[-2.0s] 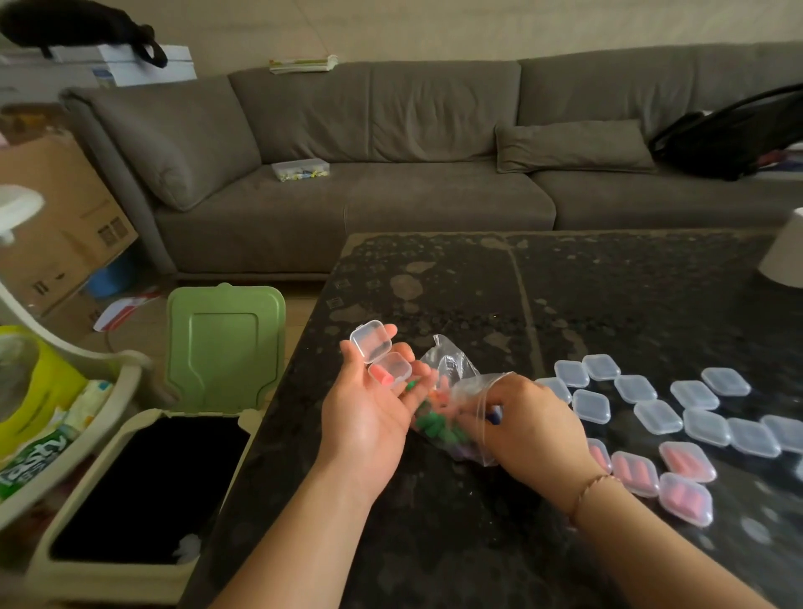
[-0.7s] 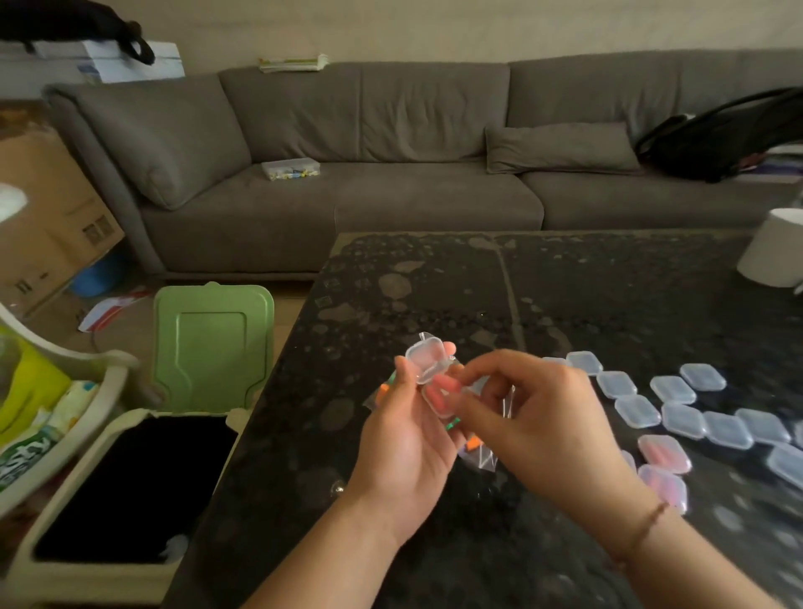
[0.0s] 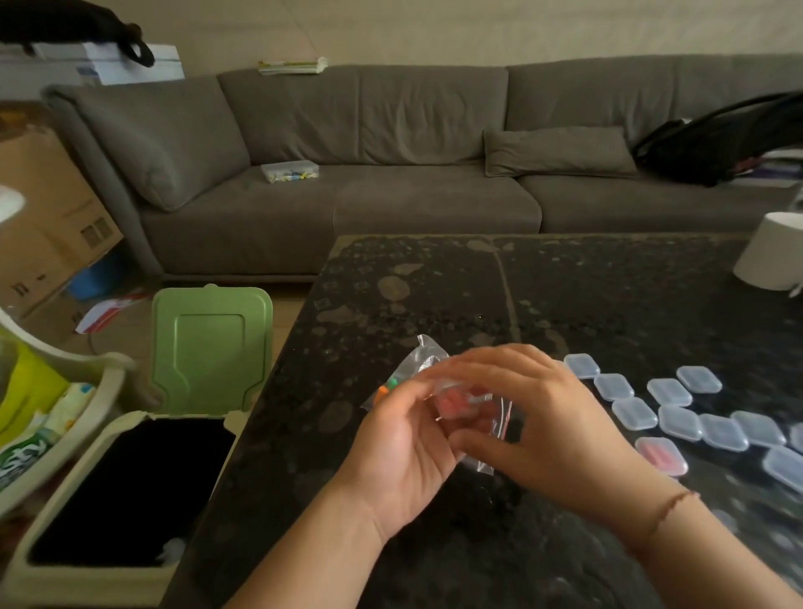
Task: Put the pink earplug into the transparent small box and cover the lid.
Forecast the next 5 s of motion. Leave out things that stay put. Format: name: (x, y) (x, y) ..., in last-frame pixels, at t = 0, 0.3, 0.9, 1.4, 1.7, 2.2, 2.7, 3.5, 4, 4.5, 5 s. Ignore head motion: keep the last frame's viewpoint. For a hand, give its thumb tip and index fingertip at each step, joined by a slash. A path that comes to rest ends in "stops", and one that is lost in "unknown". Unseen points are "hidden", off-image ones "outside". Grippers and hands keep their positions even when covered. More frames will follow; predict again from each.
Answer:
small transparent box: (457, 401) (456, 391) (736, 474) (736, 500) stops
small transparent box: (785, 467) (785, 467) (785, 467) (785, 467) (787, 456) (496, 420) (466, 394) (462, 377) (350, 347) (350, 355) (384, 372)
clear plastic bag of colorful earplugs: (437, 396) (437, 396) (437, 396) (437, 396) (437, 396) (437, 396) (437, 396) (437, 396) (437, 396) (434, 407) (432, 413)
pink foam earplug: (447, 404) (444, 393) (728, 473) (728, 498) stops
pink foam earplug: (459, 401) (454, 391) (744, 476) (745, 501) stops
left hand: (445, 376)/(474, 365) (455, 381)/(430, 320) (500, 420)/(516, 395) (529, 432)/(520, 412) (544, 445)/(522, 413) (484, 389)/(550, 421) (453, 378)/(480, 368) (476, 398)/(466, 341) (352, 325)/(375, 342) (383, 348)/(376, 351) (411, 382)/(397, 387)
right hand: (452, 441)/(439, 361) (444, 445)/(441, 409) (722, 500)/(746, 471) (801, 479)/outside (783, 466)/outside (523, 451)/(510, 419) (480, 397)/(478, 382) (482, 383)/(482, 381) (481, 409)/(477, 410) (440, 424)/(464, 413) (431, 428)/(463, 413)

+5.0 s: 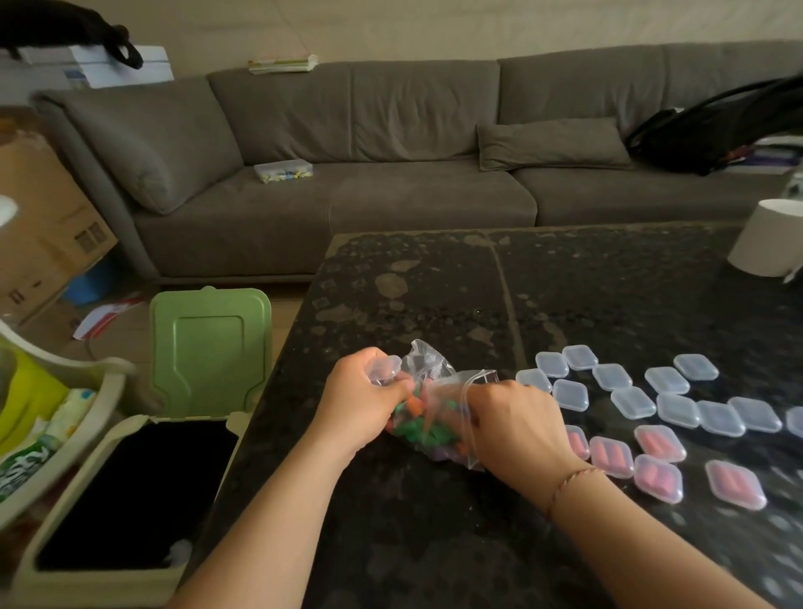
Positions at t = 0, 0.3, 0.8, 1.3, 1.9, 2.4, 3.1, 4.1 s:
small transparent box: (384, 369) (382, 367) (349, 363) (405, 374) (414, 374) (352, 383) (367, 376) (376, 382)
clear plastic bag of colorful earplugs: (433, 408) (432, 407) (435, 400) (435, 400) (435, 400) (435, 400) (410, 407) (414, 407)
pink foam earplug: hidden hidden hidden (435, 374) (422, 398) (364, 391) (378, 386) (387, 393)
left hand: (412, 378)/(398, 383) (416, 377)/(399, 378) (342, 293)/(369, 354) (377, 336)/(440, 365) (393, 335)/(445, 358) (339, 340)/(373, 350) (354, 343)/(380, 355) (360, 343)/(388, 357)
right hand: (432, 423)/(464, 407) (439, 421)/(457, 393) (476, 382)/(472, 391) (428, 389)/(441, 382) (409, 415)/(419, 397) (490, 389)/(478, 379) (442, 421)/(446, 398) (434, 393)/(451, 387)

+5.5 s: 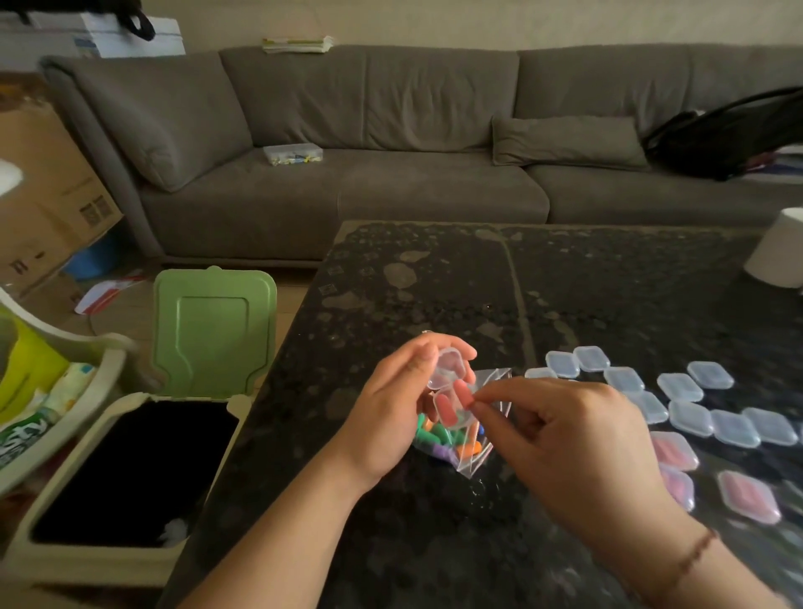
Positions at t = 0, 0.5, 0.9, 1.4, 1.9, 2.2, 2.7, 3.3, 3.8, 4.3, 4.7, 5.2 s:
small transparent box: (450, 387) (450, 383) (459, 388) (465, 388) (474, 386) (488, 384) (470, 378) (479, 386) (765, 424) (797, 497) stops
small transparent box: hidden hidden hidden hidden hidden hidden hidden hidden hidden outside outside (538, 420)
pink foam earplug: (445, 408) (441, 399) (449, 401) (454, 400) (466, 390) (479, 384) (464, 382) (467, 384) (757, 422) (788, 495) stops
pink foam earplug: (464, 393) (456, 395) (464, 397) (467, 395) (479, 390) (493, 386) (475, 382) (482, 385) (775, 426) outside stops
left hand: (434, 339)/(471, 357) (434, 343)/(469, 353) (449, 356)/(480, 358) (460, 365)/(480, 362) (488, 401)/(480, 360) (495, 413)/(486, 366) (476, 382)/(474, 362) (484, 392)/(472, 351) (551, 444)/(553, 402) (537, 421)/(555, 407) (462, 346)/(484, 341) (526, 409)/(562, 416)
right hand: (467, 418)/(467, 417) (468, 421)/(477, 423) (469, 402)/(480, 443) (465, 389)/(483, 448) (504, 361)/(484, 402) (500, 362)/(480, 400) (477, 398)/(485, 396) (483, 386)/(506, 356) (749, 412)/(765, 408) outside (789, 376)/outside (543, 434)/(557, 398)

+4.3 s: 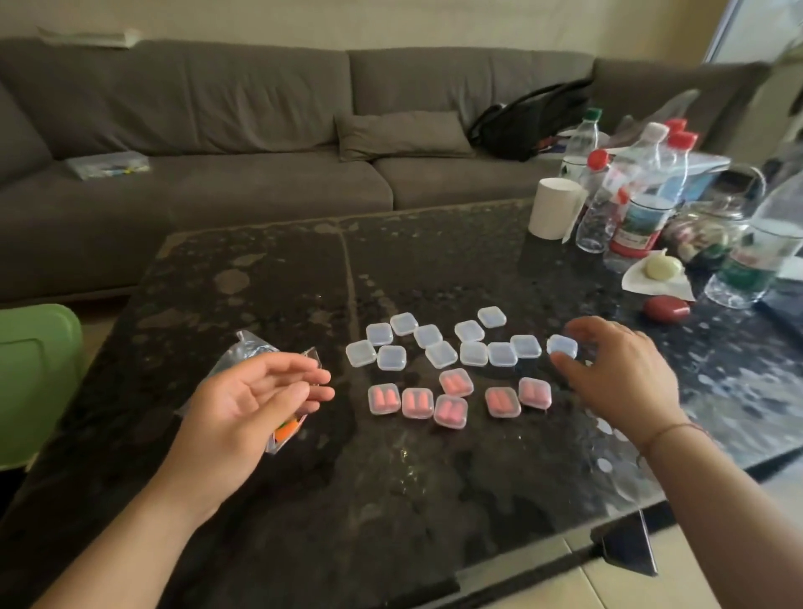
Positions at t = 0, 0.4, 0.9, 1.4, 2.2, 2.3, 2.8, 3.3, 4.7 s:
small transparent box: (562, 347) (519, 299) (271, 383) (280, 374) (276, 376) (275, 376) (251, 377) (163, 354) (171, 355)
clear plastic bag of colorful earplugs: (257, 383) (257, 383) (257, 383) (257, 383) (257, 383) (257, 383) (257, 383) (251, 400) (243, 400)
left hand: (304, 386)/(321, 369) (218, 335)/(252, 326) (254, 376)/(311, 375) (272, 382)/(303, 369) (269, 378)/(299, 367) (267, 377)/(297, 366) (270, 391)/(296, 386) (209, 372)/(192, 359) (210, 359)/(200, 357)
right hand: (554, 350)/(567, 327) (501, 304)/(517, 273) (271, 393)/(272, 360) (297, 379)/(306, 365) (300, 377)/(301, 370) (299, 376)/(300, 370) (256, 381)/(253, 348) (278, 399)/(277, 402) (268, 371)/(280, 376)

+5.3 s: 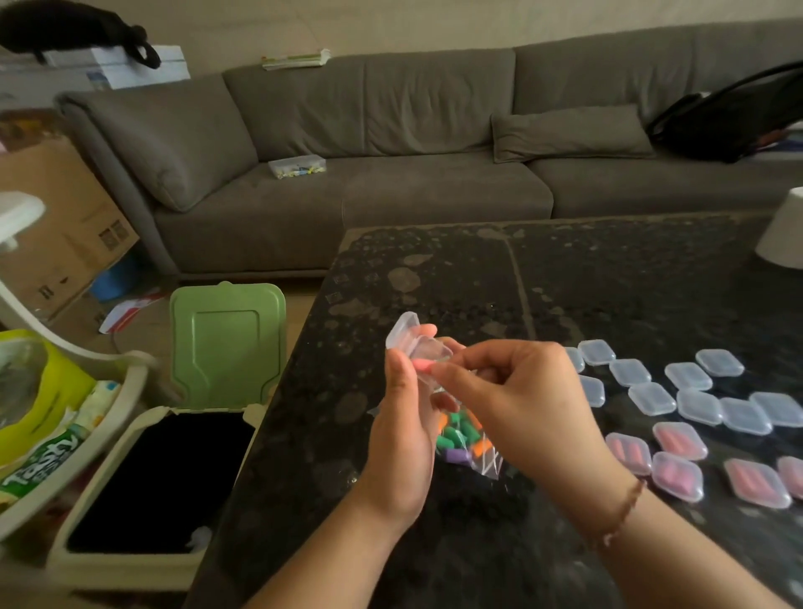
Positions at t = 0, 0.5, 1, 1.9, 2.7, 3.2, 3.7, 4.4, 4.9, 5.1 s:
small transparent box: (418, 344) (378, 340) (340, 346) (326, 359) (341, 363) (349, 362) (350, 362) (429, 366) (445, 379) (442, 379)
clear plastic bag of colorful earplugs: (462, 433) (462, 433) (433, 410) (415, 412) (416, 411) (422, 412) (433, 415) (466, 429) stops
pink foam earplug: (423, 365) (388, 362) (351, 362) (338, 380) (354, 377) (361, 376) (363, 376) (431, 386) (439, 400) (439, 401)
pink foam earplug: hidden hidden hidden hidden hidden hidden hidden (475, 375) (456, 394) (452, 396)
left hand: (413, 342)/(469, 331) (378, 326)/(414, 326) (367, 348)/(368, 351) (356, 364)/(355, 364) (371, 369)/(372, 364) (374, 358)/(379, 367) (374, 357)/(381, 366) (429, 348)/(468, 370) (425, 344)/(488, 381) (429, 347)/(481, 382)
right hand: (424, 362)/(438, 386) (479, 351)/(489, 383) (441, 405)/(454, 409) (409, 437)/(409, 424) (406, 429)/(408, 415) (406, 421)/(421, 413) (431, 420)/(449, 426) (476, 392)/(483, 355) (450, 414)/(450, 398) (453, 415)/(445, 401)

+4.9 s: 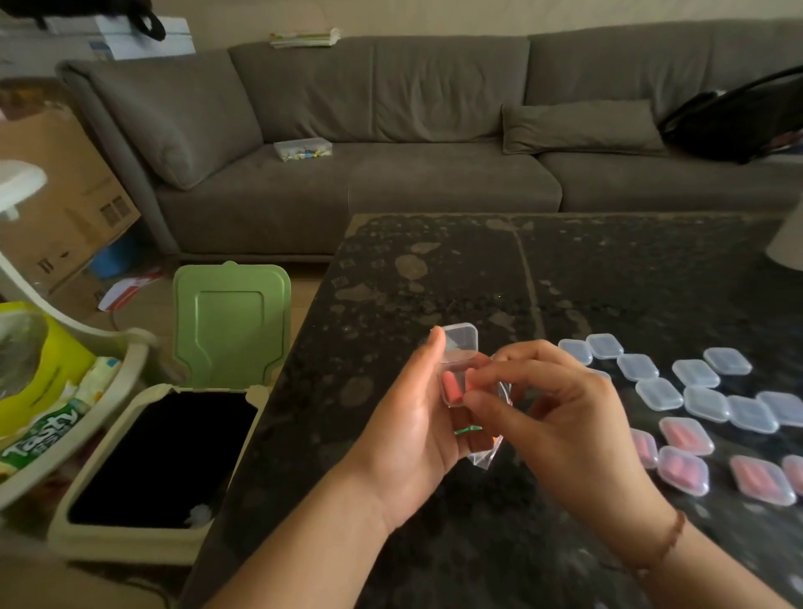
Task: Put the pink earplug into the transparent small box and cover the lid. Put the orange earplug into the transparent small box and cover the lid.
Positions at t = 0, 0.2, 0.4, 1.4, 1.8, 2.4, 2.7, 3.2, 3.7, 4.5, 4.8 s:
small transparent box: (458, 364) (455, 365) (452, 366) (535, 428) outside outside outside outside hidden hidden hidden
small transparent box: (782, 408) (782, 408) (782, 408) (782, 408) (782, 408) (782, 408) (793, 388) (515, 401) (474, 362) (464, 360) (478, 359)
pink foam earplug: (452, 385) (451, 386) (446, 386) (742, 422) outside outside outside outside hidden hidden hidden
pink foam earplug: (472, 379) (466, 381) (465, 384) (762, 425) outside outside outside outside hidden hidden hidden
left hand: (440, 328)/(501, 368) (443, 331)/(493, 370) (428, 331)/(505, 363) (567, 418)/(526, 339) (683, 501)/(688, 445) (738, 491)/(751, 443) (754, 506)/(755, 465) (508, 371)/(573, 380) (473, 366)/(487, 337) (479, 371)/(471, 346) (484, 360)/(479, 341)
right hand: (464, 399)/(464, 383) (466, 401)/(459, 386) (475, 390)/(469, 354) (527, 455)/(526, 413) outside outside (783, 397)/(771, 364) (524, 438)/(533, 393) (467, 386)/(480, 344) (480, 369)/(482, 354) (493, 352)/(490, 333)

